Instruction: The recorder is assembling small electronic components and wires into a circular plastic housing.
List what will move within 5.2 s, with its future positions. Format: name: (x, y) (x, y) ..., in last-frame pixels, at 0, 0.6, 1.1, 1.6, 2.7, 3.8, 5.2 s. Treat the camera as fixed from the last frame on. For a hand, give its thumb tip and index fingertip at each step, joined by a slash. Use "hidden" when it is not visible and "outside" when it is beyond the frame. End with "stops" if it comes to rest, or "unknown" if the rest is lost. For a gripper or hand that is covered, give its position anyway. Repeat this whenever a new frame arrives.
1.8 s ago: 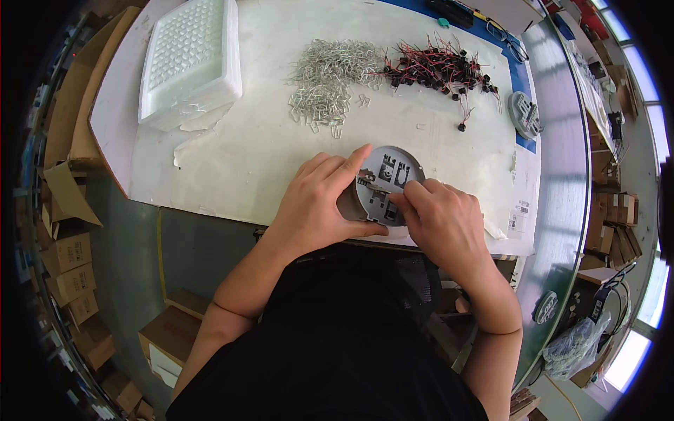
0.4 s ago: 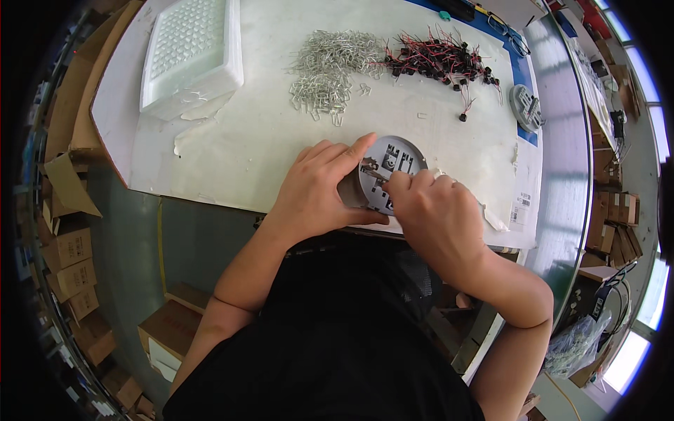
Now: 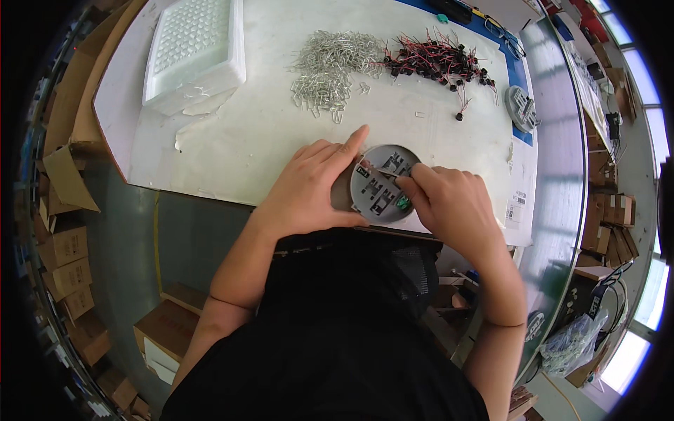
round gray plastic housing: (385, 183) (401, 161) (575, 214) (579, 240) stops
round gray plastic housing: (521, 108) (521, 108) (521, 108) (524, 104) (396, 168) stops
slim metal hand tool: (396, 177) (374, 220) hidden hidden (465, 151) (460, 182) (413, 189)
small black component with red wires: (459, 116) (459, 116) (459, 116) (459, 116) (429, 164) (424, 180) (418, 176)
left hand: (364, 214)/(368, 132) (360, 171)/(374, 154) (354, 164)/(358, 150) (349, 171)/(352, 150) (403, 169)/(405, 127) (406, 184)/(404, 176) (394, 176)/(401, 141)
right hand: (406, 187)/(422, 193) (388, 195)/(410, 177) (586, 215)/(583, 224) (533, 110)/(533, 122) (428, 171)/(432, 159) (421, 188)/(427, 171) (423, 189)/(426, 185)

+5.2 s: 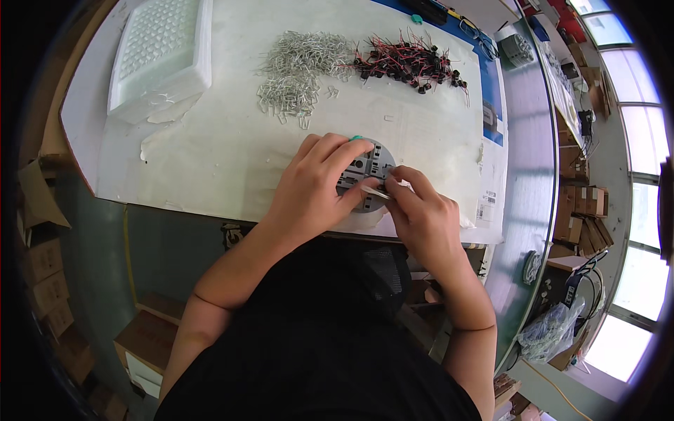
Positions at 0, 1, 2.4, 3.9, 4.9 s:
slim metal hand tool: (381, 194) (403, 205) (387, 193) (381, 101) (390, 113)
small black component with red wires: (385, 181) (405, 203) (382, 183) hidden hidden
left hand: (361, 181)/(369, 147) (377, 186)/(376, 163) (363, 190)/(366, 179) (329, 174)/(334, 157) (338, 166)/(344, 149)
right hand: (391, 193)/(394, 189) (400, 211)/(410, 198) (397, 193)/(393, 185) (387, 125)/(386, 116) (396, 134)/(403, 130)

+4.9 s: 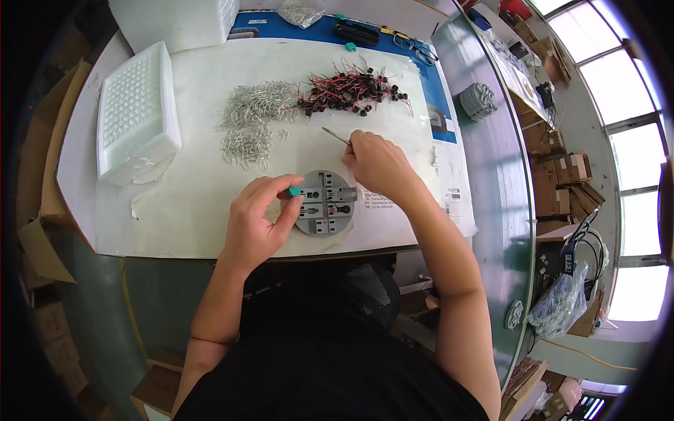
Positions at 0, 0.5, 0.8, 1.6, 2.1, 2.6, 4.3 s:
slim metal hand tool: (341, 139) (335, 147) (331, 158) (369, 148) (361, 141) (355, 186) (317, 211)
left hand: (298, 197)/(299, 181) (308, 199)/(312, 179) (308, 199)/(313, 179) (326, 188)/(330, 165) (333, 214)/(333, 166) (320, 239)/(302, 180) (329, 252)/(300, 175)
right hand: (350, 158)/(356, 152) (334, 170)/(329, 156) (332, 176)/(333, 163) (352, 147)/(348, 161) (352, 138)/(337, 154) (366, 186)/(363, 189) (329, 219)/(350, 220)

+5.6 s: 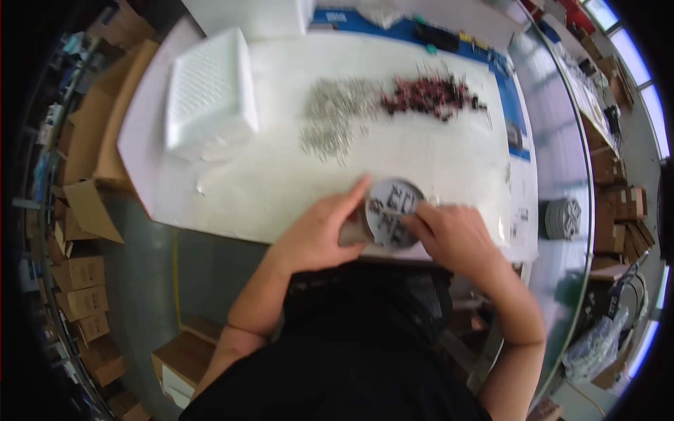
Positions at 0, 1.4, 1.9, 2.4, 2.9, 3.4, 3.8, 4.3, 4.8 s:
round gray plastic housing: (394, 213) (584, 283) stops
stack of round gray housings: (560, 219) (563, 247) (529, 161) (504, 158) stops
round gray plastic housing: hidden (562, 236) (523, 150) (500, 146) (387, 204) (388, 214) (391, 213) stops
slim metal hand tool: (396, 214) hidden (545, 139) (534, 142) (427, 179) (373, 117) (396, 120) (434, 128) (421, 163)
left hand: (375, 241)/(374, 183) (569, 243)/(566, 241) (535, 179)/(534, 174) (405, 200)/(410, 189) (384, 233)/(371, 168) (386, 248)/(381, 184) unknown
right hand: (410, 225)/(426, 222) (570, 249)/(561, 243) (541, 143)/(529, 136) (526, 150)/(528, 141) (419, 186)/(419, 177) (381, 133)/(382, 123) (391, 147)/(398, 141) (421, 149)/(421, 146) (412, 186)/(423, 189)

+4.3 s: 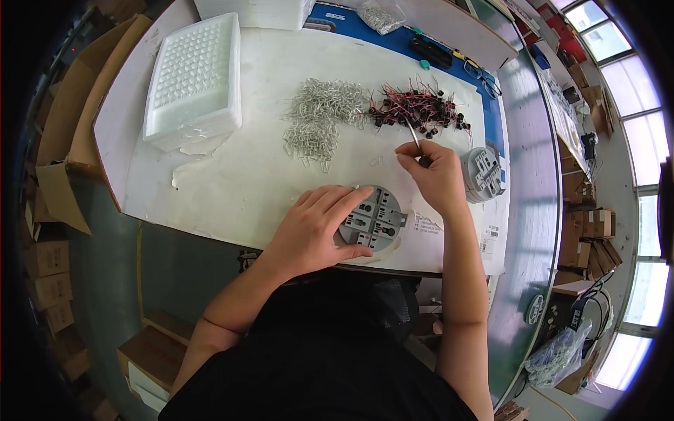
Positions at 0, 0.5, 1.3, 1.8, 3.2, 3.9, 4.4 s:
slim metal hand tool: (415, 139) (398, 172) (397, 176) (408, 169) (424, 179) (373, 224) (369, 223)
left hand: (365, 252)/(369, 190) (365, 253)/(367, 191) (364, 255)/(367, 187) (356, 228)/(356, 178) (373, 257)/(375, 183) (370, 258)/(356, 180) (371, 259)/(356, 180)
right hand: (399, 159)/(400, 155) (387, 194)/(397, 198) (384, 199)/(388, 199) (389, 186)/(390, 193) (432, 185)/(416, 189) (383, 226)/(403, 234) (383, 228)/(398, 235)

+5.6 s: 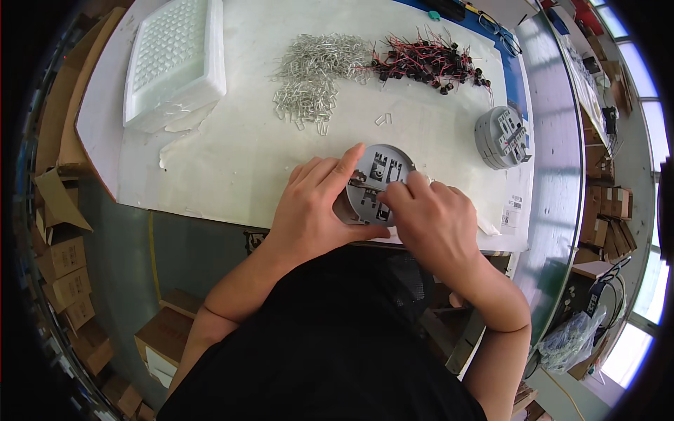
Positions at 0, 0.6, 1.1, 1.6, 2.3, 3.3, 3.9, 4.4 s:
round gray plastic housing: (380, 184) (375, 187) (380, 180) (376, 217) (567, 234) (594, 289) stops
round gray plastic housing: (509, 135) (509, 135) (509, 135) (509, 135) (509, 135) (509, 132) (369, 181) (369, 181)
slim metal hand tool: (374, 189) (378, 185) (387, 183) hidden hidden hidden (392, 98) (389, 99)
left hand: (384, 232)/(363, 142) (384, 232)/(366, 142) (385, 226)/(365, 137) (383, 188)/(373, 139) (354, 171)/(363, 157) (359, 184)/(364, 167) (376, 216)/(369, 139) (375, 218)/(368, 145)
right hand: (391, 199)/(406, 205) (402, 194)/(410, 196) (417, 204)/(415, 197) (400, 209)/(404, 184) (572, 232)/(576, 238) (527, 150)/(528, 142) (404, 118)/(399, 105) (394, 123)/(401, 118)

